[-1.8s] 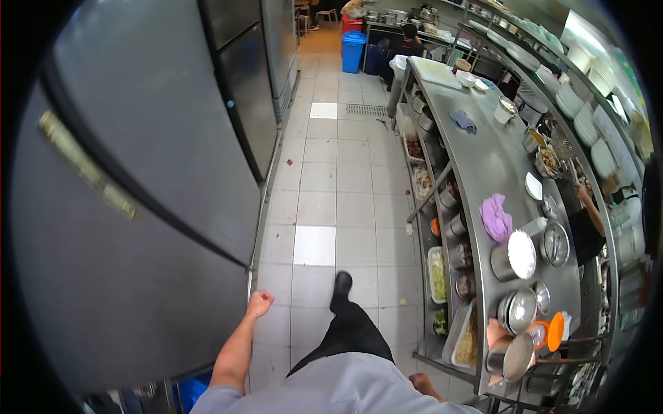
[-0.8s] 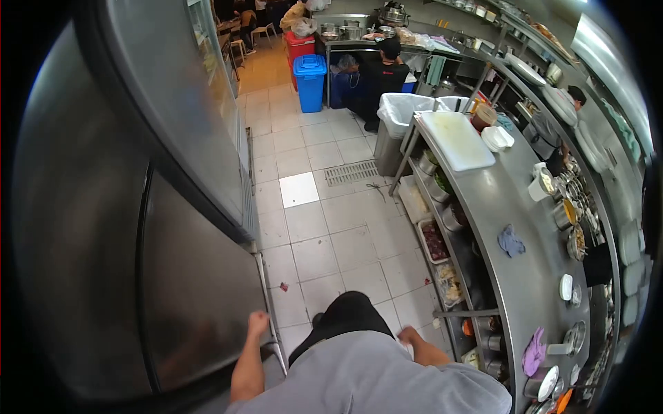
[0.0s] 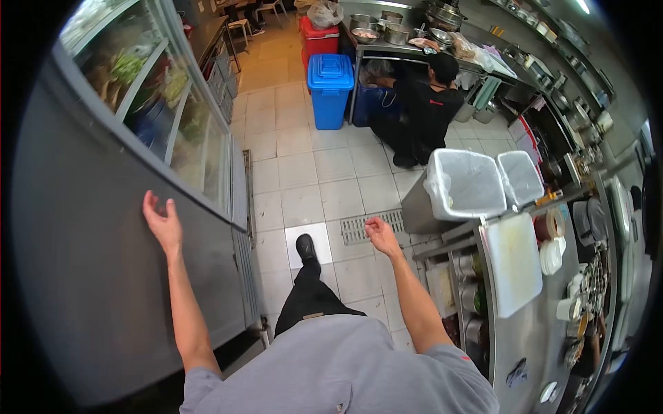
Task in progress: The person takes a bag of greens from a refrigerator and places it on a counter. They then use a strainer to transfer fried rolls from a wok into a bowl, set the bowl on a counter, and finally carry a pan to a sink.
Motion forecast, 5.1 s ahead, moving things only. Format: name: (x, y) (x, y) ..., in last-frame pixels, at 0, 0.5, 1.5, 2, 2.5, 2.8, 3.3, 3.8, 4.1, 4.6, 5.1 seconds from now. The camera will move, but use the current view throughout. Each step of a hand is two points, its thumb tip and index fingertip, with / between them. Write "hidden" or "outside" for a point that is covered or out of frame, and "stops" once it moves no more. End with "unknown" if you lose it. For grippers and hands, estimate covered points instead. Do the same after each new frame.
glass refrigerator door: (161, 103) (166, 91) (191, 77) (240, 10) (240, 21) (245, 24) (249, 30) (251, 35) stops
clear bag of leafy greens: hidden (194, 117) (194, 117) (194, 117) (194, 117) (194, 117) (194, 117) (194, 117) (194, 117) (195, 112) (221, 106)
left hand: (168, 202)/(151, 193) (138, 134)/(124, 153) (253, 73)/(247, 79) (310, 88)/(306, 88) (268, 100)/(262, 99) (247, 122)/(241, 123) (250, 116)/(244, 119) (258, 104)/(251, 108) (280, 115)/(274, 122) (320, 120)/(318, 130) (303, 131)/(289, 140)
right hand: (368, 229)/(368, 229) (396, 260)/(398, 262) (317, 113)/(312, 114) (318, 97)/(314, 91) (314, 77)/(315, 71) (315, 86)/(319, 75) (315, 86)/(319, 78) (291, 100)/(292, 103) (209, 112)/(212, 115) (198, 113)/(200, 111) (239, 99)/(233, 96)

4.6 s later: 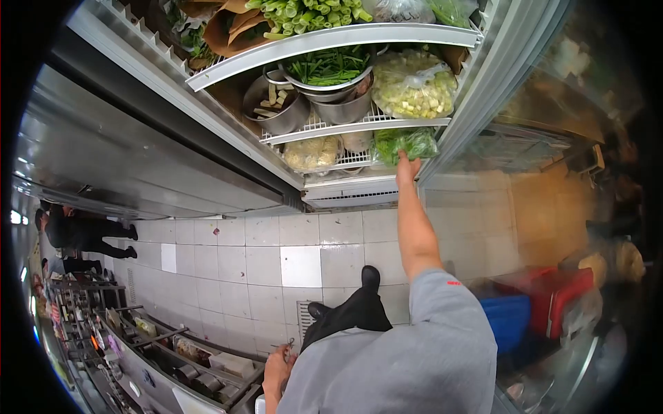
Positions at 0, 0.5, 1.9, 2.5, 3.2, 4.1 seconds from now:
clear bag of leafy greens: (404, 145) (346, 221) (174, 318) (117, 286) (99, 273) (85, 280)
left hand: (295, 355)/(288, 349) (275, 337)/(267, 319) (168, 328)/(175, 316) (116, 299)/(120, 289) (101, 286)/(104, 279) (87, 281)/(86, 283)
right hand: (400, 151)/(409, 152) (363, 248)/(369, 238) (301, 329)/(295, 317) (116, 265)/(118, 275) (94, 251)/(94, 252) (84, 275)/(85, 275)

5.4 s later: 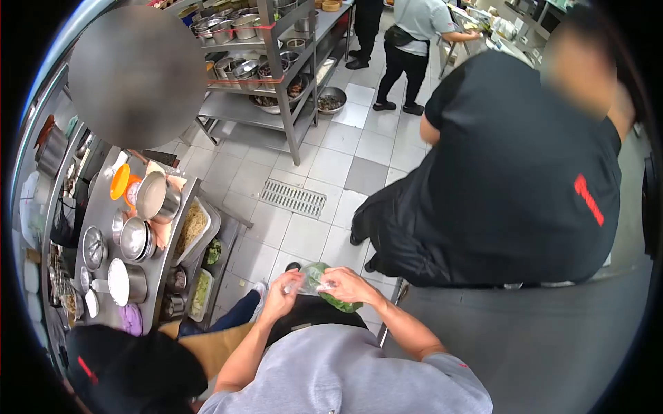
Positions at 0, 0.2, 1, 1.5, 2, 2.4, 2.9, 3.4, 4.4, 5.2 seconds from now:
clear bag of leafy greens: (324, 287) (307, 243) (284, 151) (331, 80) (354, 18) outside (317, 5) (320, 3) hidden hidden
left hand: (299, 285)/(300, 282) (288, 241)/(289, 243) (287, 143)/(284, 151) (333, 69)/(333, 74) (343, 2)/(346, 5) outside (309, 11)/(309, 14) (371, 31)/(370, 33) (381, 8)/(381, 10) outside
right hand: (322, 289)/(330, 285) (325, 246)/(330, 244) (341, 236)/(344, 238) (423, 182)/(422, 182) (400, 110)/(401, 110) (397, 87)/(395, 89) (413, 69)/(412, 70) (408, 28)/(407, 29) (405, 16)/(406, 17) (410, 11)/(410, 12)

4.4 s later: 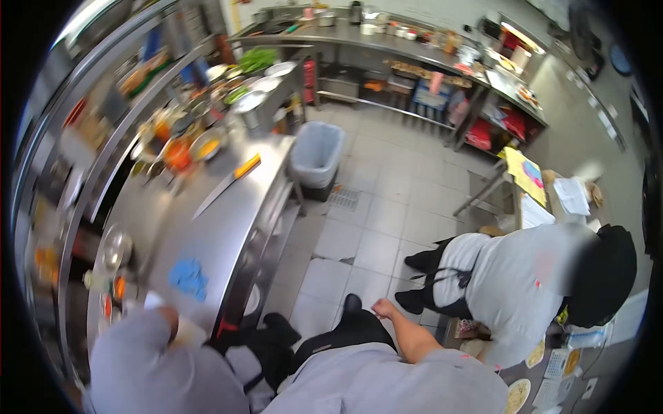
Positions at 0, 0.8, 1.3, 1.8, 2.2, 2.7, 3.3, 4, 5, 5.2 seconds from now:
left hand: (283, 354)/(284, 355) (319, 161)/(319, 163) (355, 104)/(354, 106) (333, 78)/(332, 80) (295, 64)/(295, 66) (266, 84)/(267, 87) (224, 54)/(223, 55) (276, 9)/(276, 11) (174, 73)/(175, 77) (170, 99)/(168, 103)
right hand: (372, 308)/(374, 310) (405, 226)/(403, 230) (407, 160)/(406, 165) (376, 69)/(376, 71) (319, 33)/(318, 34) (279, 15)/(278, 16) (278, 13)/(278, 15) (275, 9)/(273, 10) (204, 31)/(204, 31) (189, 61)/(188, 61)

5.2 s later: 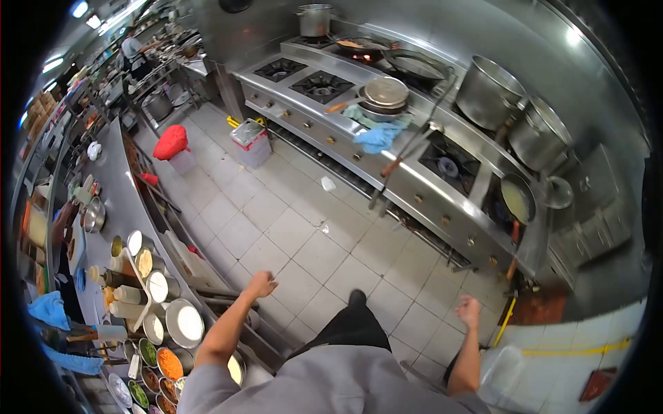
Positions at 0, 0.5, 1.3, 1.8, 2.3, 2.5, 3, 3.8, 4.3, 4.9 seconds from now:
brass stove knob: (330, 140) (330, 140) (310, 127) (313, 130) (312, 128) (312, 128) (310, 127) hidden hidden hidden
left hand: (277, 286)/(271, 280) (237, 288)/(235, 291) (199, 224)/(200, 227) (194, 230)/(195, 232) (193, 213)/(193, 217) (193, 212)/(193, 216) (194, 221)/(195, 220) (187, 126)/(182, 128) (149, 164)/(150, 167) (97, 222)/(102, 227)
right hand: (462, 302)/(465, 299) (334, 196)/(333, 197) (306, 124)/(305, 129) (307, 125)/(307, 130) (307, 124)/(307, 129) (307, 125)/(307, 130) (308, 123)/(307, 129) (214, 103)/(216, 102) (271, 143)/(272, 146) (267, 133)/(267, 134)

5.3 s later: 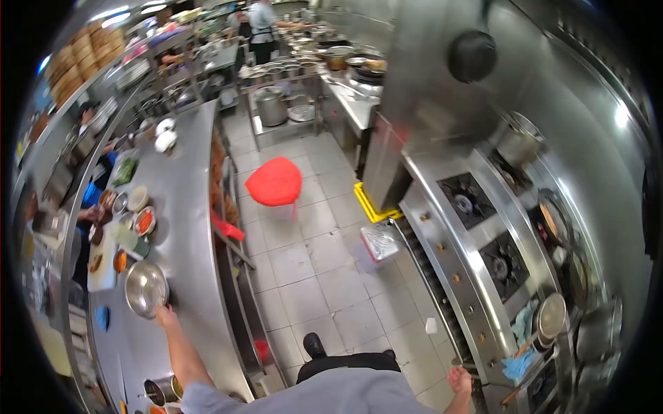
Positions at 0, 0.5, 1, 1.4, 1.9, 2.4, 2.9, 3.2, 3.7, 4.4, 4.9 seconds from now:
steel mixing bowl: (147, 288) (304, 281) (432, 258) (471, 251) (487, 261) (529, 229) (550, 210) (557, 208) (569, 212) (557, 199) (386, 227)
mesh strainer with wooden handle: (552, 315) (552, 315) (569, 302) (582, 235) (555, 226) (553, 223) (567, 221) (574, 215) (576, 200) (568, 222) (560, 217)
bunch of fried rolls: (549, 219) (549, 219) (549, 219) (549, 219) (549, 220) (553, 219) (567, 216) (573, 212) (550, 198) (529, 184) (339, 208)
left hand: (154, 304)/(158, 307) (300, 311)/(299, 309) (415, 279)/(414, 278) (453, 265)/(453, 265) (474, 275)/(474, 275) (518, 237)/(516, 238) (542, 212)/(538, 213) (550, 207)/(547, 209) (565, 211)/(562, 212) (545, 207)/(543, 207) (371, 267)/(371, 268)
right hand: (462, 367)/(457, 366) (530, 369)/(520, 359) (543, 338)/(540, 336) (581, 280)/(580, 281) (581, 263)/(579, 266) (578, 264)/(574, 265) (583, 261)/(580, 262) (588, 257)/(585, 259) (586, 265)/(587, 261) (578, 259)/(576, 258) (565, 247)/(563, 250)

